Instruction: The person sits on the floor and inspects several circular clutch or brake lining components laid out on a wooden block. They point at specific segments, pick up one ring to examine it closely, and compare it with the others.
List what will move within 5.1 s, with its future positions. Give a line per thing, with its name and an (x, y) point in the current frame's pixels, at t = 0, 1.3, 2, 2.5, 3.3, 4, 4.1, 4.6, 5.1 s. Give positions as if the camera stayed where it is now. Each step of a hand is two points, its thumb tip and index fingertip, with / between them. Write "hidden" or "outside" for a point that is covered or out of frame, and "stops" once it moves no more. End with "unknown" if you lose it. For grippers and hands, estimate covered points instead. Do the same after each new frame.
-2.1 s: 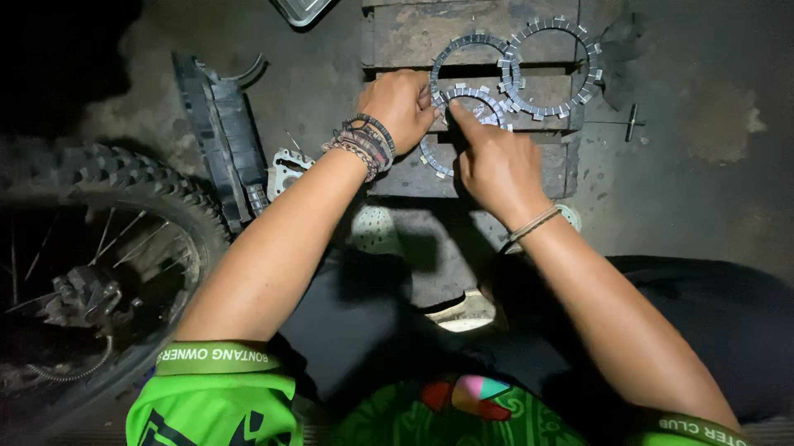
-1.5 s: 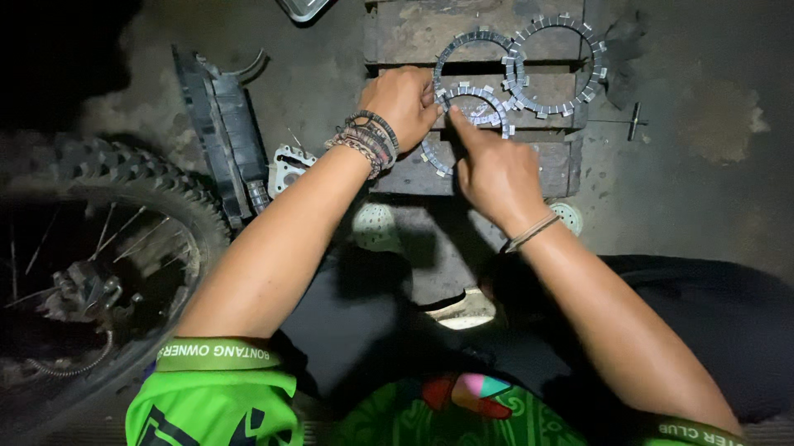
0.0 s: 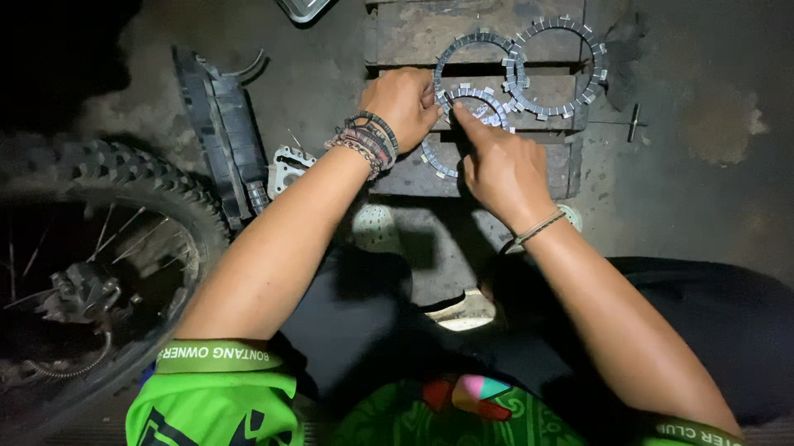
right hand: (475, 159)/(458, 104) (468, 160)/(456, 103) (476, 159)/(458, 106) (471, 162)/(455, 107) (477, 164)/(456, 109) (475, 173)/(467, 111) (477, 175)/(465, 114) (469, 171)/(452, 120) (469, 169)/(451, 116)

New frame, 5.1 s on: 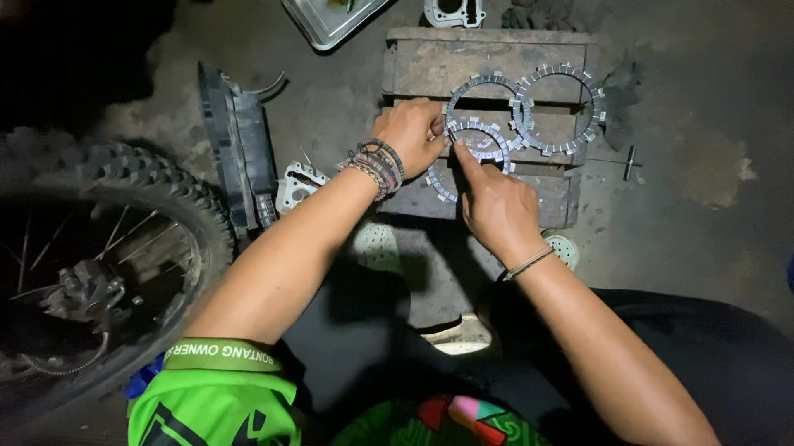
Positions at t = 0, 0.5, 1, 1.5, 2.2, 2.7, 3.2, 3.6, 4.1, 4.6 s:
toothed clutch friction plate ring: (466, 162) (467, 163) (461, 161) (455, 134) (465, 141) (470, 173) (466, 175) (481, 142) (499, 92) (526, 122)
rusty hacksaw blade: (453, 138) (451, 136) (495, 137) (536, 202) (570, 108) (586, 139) (574, 138) (623, 104) (574, 132) (618, 129)
left hand: (439, 138)/(432, 136) (441, 137)/(432, 137) (440, 139)/(431, 133) (435, 115)/(424, 108) (439, 112)/(433, 104) (457, 120)/(450, 121) (456, 127)/(454, 122) (446, 106)/(442, 104) (447, 91)/(438, 87) (456, 111)/(452, 96)
right hand: (472, 195)/(458, 145) (472, 192)/(456, 145) (506, 178)/(497, 125) (527, 152)/(534, 88) (567, 156)/(572, 57) (606, 131)/(551, 107) (589, 148)/(550, 119) (629, 124)/(607, 95) (556, 132)/(552, 144) (587, 134)/(595, 149)

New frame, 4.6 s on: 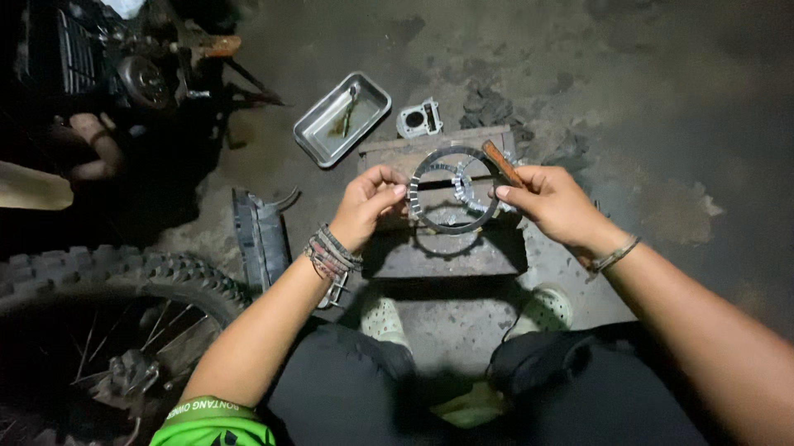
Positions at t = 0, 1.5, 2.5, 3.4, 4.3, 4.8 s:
toothed clutch friction plate ring: (454, 190) (437, 189) (422, 199) (383, 168) (383, 167) (375, 163)
rusty hacksaw blade: (517, 183) (513, 218) (478, 215) (481, 191) (457, 197) (439, 193)
left hand: (403, 190)/(401, 181) (445, 233)/(438, 214) (434, 233)/(429, 221) (408, 200)/(402, 188) (419, 209)/(412, 202) (414, 204)/(407, 199)
right hand: (498, 190)/(505, 200) (482, 198)/(489, 207) (483, 225)/(474, 208) (493, 202)/(475, 181) (492, 219)/(453, 192) (490, 226)/(449, 197)

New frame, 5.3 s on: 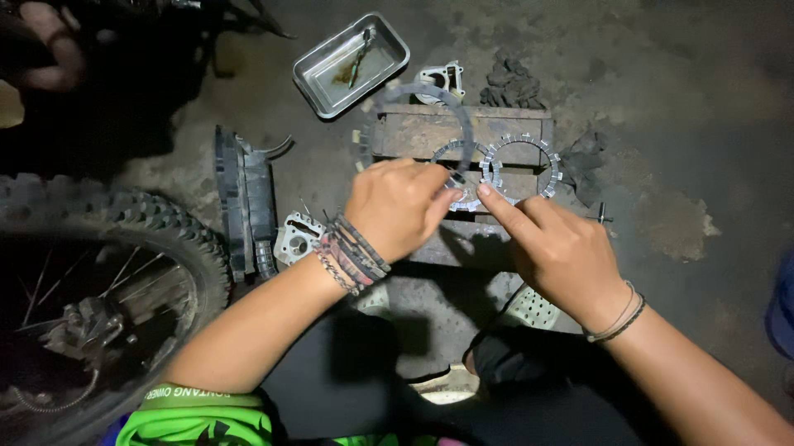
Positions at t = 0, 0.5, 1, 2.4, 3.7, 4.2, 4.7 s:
toothed clutch friction plate ring: (416, 138) (410, 133) (408, 132) (411, 129) (420, 143) (432, 144) (406, 124)
left hand: (455, 194)/(439, 189) (446, 187)/(435, 180) (450, 188)/(438, 181) (448, 180)/(425, 184) (456, 190)/(431, 202) (467, 197)/(447, 204) (451, 177)/(418, 187)
right hand: (533, 229)/(484, 192) (531, 231)/(498, 198) (528, 227)/(494, 200) (554, 230)/(509, 191) (533, 229)/(486, 194) (529, 219)/(483, 192) (543, 227)/(502, 193)

